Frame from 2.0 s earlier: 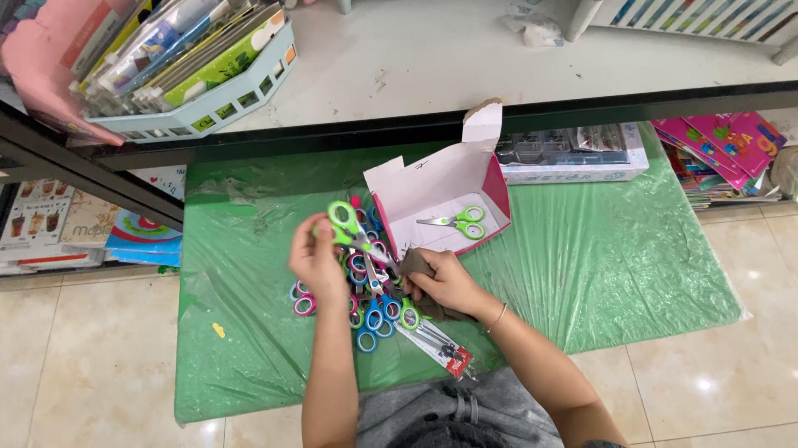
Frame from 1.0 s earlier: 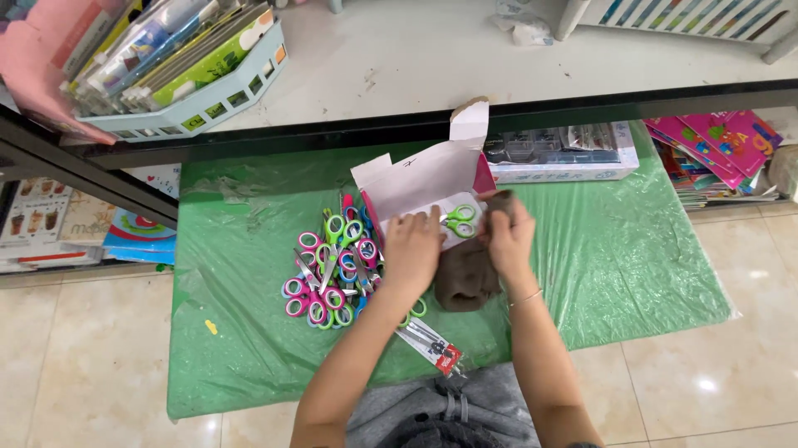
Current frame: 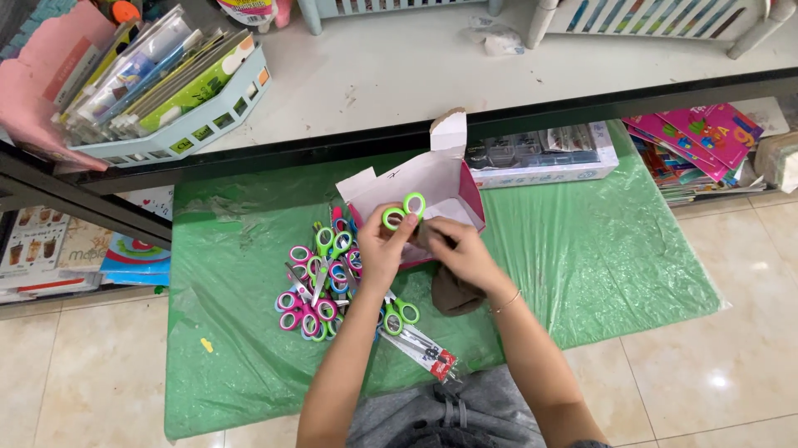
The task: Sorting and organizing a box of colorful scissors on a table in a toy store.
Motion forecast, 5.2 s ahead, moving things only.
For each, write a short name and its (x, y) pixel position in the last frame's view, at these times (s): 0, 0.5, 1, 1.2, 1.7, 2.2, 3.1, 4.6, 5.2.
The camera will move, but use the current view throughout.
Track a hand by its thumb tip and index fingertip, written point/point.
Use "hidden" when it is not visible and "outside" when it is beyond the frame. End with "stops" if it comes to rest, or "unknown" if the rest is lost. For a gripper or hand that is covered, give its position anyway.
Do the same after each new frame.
brown cloth: (451, 276) (431, 266) (435, 286) (432, 286) (434, 282) (428, 282) (431, 287) (439, 283) (440, 281)
green-handled scissors: (407, 218) (389, 240) (350, 258) (362, 255) (378, 245) (367, 252) (346, 250) (395, 244) (401, 246)
left hand: (411, 218)/(408, 212) (392, 238)/(389, 231) (346, 250)/(353, 239) (358, 234)/(365, 236) (367, 240)/(375, 237) (354, 247)/(363, 244) (323, 245)/(340, 241) (387, 240)/(397, 242) (392, 240)/(402, 246)
right hand: (435, 238)/(430, 232) (414, 255)/(415, 253) (411, 265)/(410, 271) (407, 277)/(401, 276) (409, 269)/(408, 269) (404, 275)/(405, 273) (414, 277)/(422, 278) (420, 259)/(419, 262) (428, 256)/(419, 265)

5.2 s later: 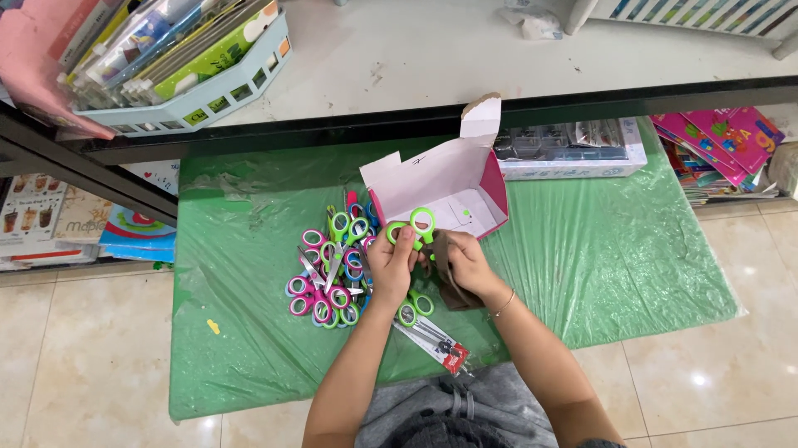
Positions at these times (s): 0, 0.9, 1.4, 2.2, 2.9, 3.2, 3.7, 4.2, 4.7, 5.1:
brown cloth: (453, 274) (464, 269) (464, 274) (464, 269) (466, 265) (467, 268) (470, 278) (461, 256) (474, 251) (483, 242)
green-handled scissors: (415, 235) (449, 227) (435, 225) (438, 224) (441, 220) (445, 223) (436, 250) (440, 225) (345, 188) (329, 205)
left hand: (406, 229)/(416, 235) (455, 247)/(445, 234) (425, 241)/(420, 196) (428, 244)/(430, 213) (436, 238)/(435, 221) (427, 244)/(433, 221) (416, 260)/(423, 243) (423, 244)/(432, 219) (336, 207)/(330, 192) (325, 205)/(311, 196)
right hand: (442, 247)/(432, 255) (467, 220)/(468, 229) (456, 228)/(461, 224) (453, 230)/(453, 211) (457, 219)/(452, 206) (459, 221)/(454, 205) (449, 246)/(439, 220) (458, 222)/(455, 198) (500, 192)/(506, 178) (516, 192)/(520, 180)

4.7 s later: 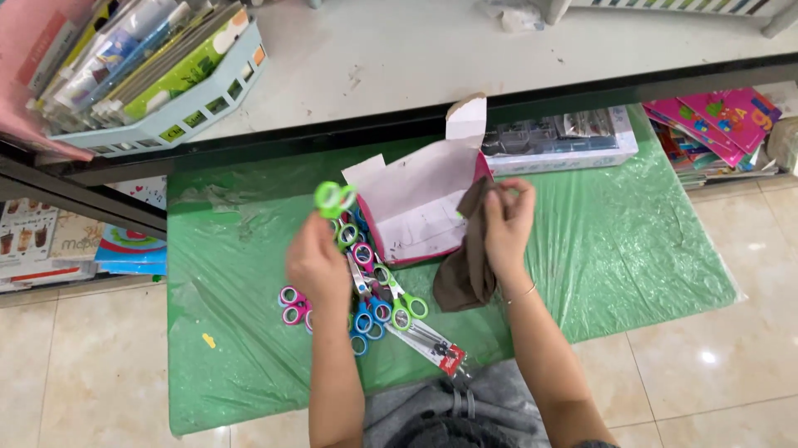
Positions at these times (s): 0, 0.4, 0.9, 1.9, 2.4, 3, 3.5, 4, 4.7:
pink and white cardboard box: (421, 202) (421, 202) (425, 212) (437, 211) (439, 211) (443, 213) (444, 210) (444, 215) (440, 217)
brown cloth: (468, 259) (476, 249) (483, 247) (444, 224) (456, 216) (421, 219) (461, 222) (437, 231) (453, 242)
green-handled scissors: (332, 207) (318, 223) (305, 217) stops
left hand: (324, 226)/(317, 212) (313, 223)/(298, 215) (417, 261)/(394, 202) (409, 256)/(396, 203) (402, 260)/(397, 199) (396, 258)/(398, 199) (395, 257)/(402, 198) (395, 253)/(399, 197) (378, 224)/(377, 204)
right hand: (490, 198)/(494, 184) (505, 197)/(508, 185) (483, 214)/(493, 193) (436, 241)/(444, 203) (464, 233)/(461, 232) (439, 237)/(426, 220) (472, 226)/(474, 226) (445, 237)/(426, 237) (468, 227)/(446, 218)

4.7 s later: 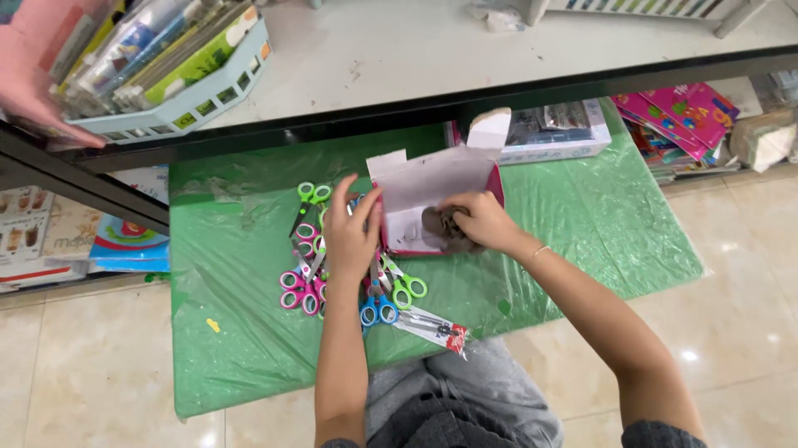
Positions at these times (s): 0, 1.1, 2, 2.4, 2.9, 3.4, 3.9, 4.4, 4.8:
pink and white cardboard box: (436, 199) (431, 190) (433, 181) (430, 188) stops
brown cloth: (448, 229) (467, 282) stops
green-handled scissors: (330, 234) (431, 200) (450, 183) stops
pink-handled scissors: hidden hidden hidden hidden (330, 257) (362, 241) (413, 201) (396, 205) (396, 200)
left hand: (379, 207)/(378, 188) (455, 201)/(438, 186) (439, 185)/(441, 183) (428, 197)/(433, 186) (337, 244)/(333, 237) (357, 255)/(347, 243) (406, 213)/(388, 215) (360, 207)/(358, 202) (361, 228)/(344, 232)
right hand: (461, 213)/(441, 204) (443, 218)/(445, 182) (493, 175)/(494, 168) (479, 195)/(469, 184) (450, 199)/(442, 190) (450, 203)/(442, 189) (426, 216)/(426, 201) (415, 208)/(410, 204) (412, 203)/(423, 197)

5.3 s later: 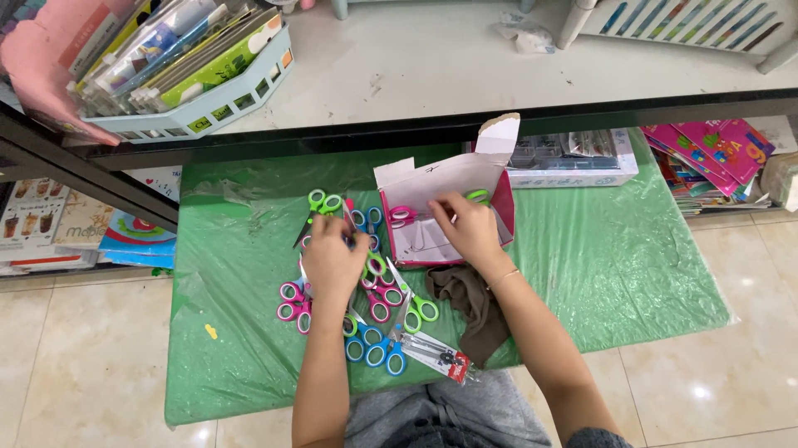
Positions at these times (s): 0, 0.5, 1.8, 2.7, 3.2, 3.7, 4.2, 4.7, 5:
pink and white cardboard box: (445, 208) (445, 208) (445, 208) (445, 208) (445, 208) (450, 210) (467, 199) (456, 206) (451, 209)
green-handled scissors: (355, 253) (403, 234) (475, 206) (470, 207) (469, 206) (467, 207) (468, 200) stops
pink-handled scissors: hidden hidden hidden hidden (333, 283) (347, 260) (387, 267) (429, 219) (419, 226)
left hand: (360, 233)/(346, 234) (378, 234)/(378, 226) (382, 250)/(356, 226) (375, 256)/(352, 235) (380, 282)/(358, 281) (346, 248)/(337, 250) (390, 269)/(374, 260) (431, 276)/(421, 264) (415, 270)/(406, 267)
right hand: (432, 206)/(438, 202) (422, 237)/(421, 225) (491, 206)/(479, 203) (491, 198)/(491, 199) (484, 206)/(479, 206) (482, 204)/(472, 194) (405, 266)/(398, 251) (456, 221)/(453, 213) (442, 232)/(443, 227)

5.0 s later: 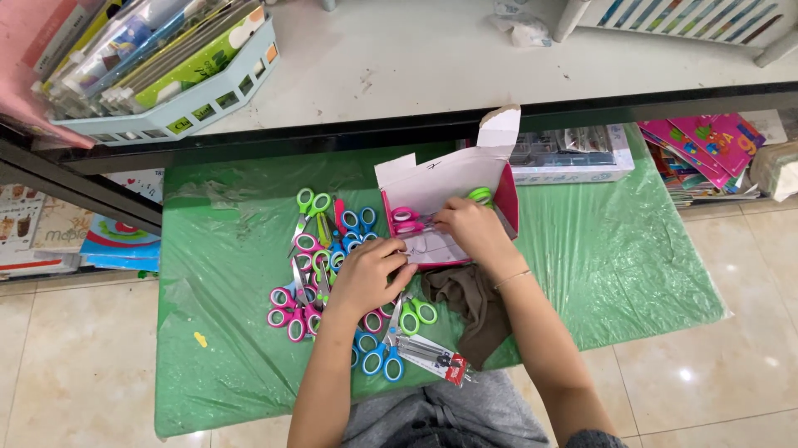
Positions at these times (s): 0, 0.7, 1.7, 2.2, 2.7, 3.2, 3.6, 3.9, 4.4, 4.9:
pink-handled scissors: (380, 302) (380, 302) (387, 270) (422, 245) (393, 221) (330, 219) (380, 234) (345, 234) (322, 228) (409, 258)
green-handled scissors: (413, 309) (413, 309) (413, 309) (413, 309) (413, 309) (402, 296) (394, 306) (403, 307) (406, 326) (328, 322)
left hand: (413, 268)/(404, 265) (358, 239)/(350, 248) (387, 268)/(378, 262) (404, 261)/(393, 244) (380, 247)/(378, 242) (351, 239)/(348, 233) (367, 243)/(361, 237) (346, 242)/(339, 237) (331, 242)/(333, 244) (395, 260)/(389, 255)
right hand: (439, 228)/(439, 223) (433, 226)/(442, 219) (461, 207)/(460, 197) (440, 242)/(441, 226) (444, 231)/(444, 221) (395, 324)/(416, 309) (394, 304)/(407, 292) (399, 302)/(408, 290) (386, 311)/(392, 293) (446, 246)/(439, 235)

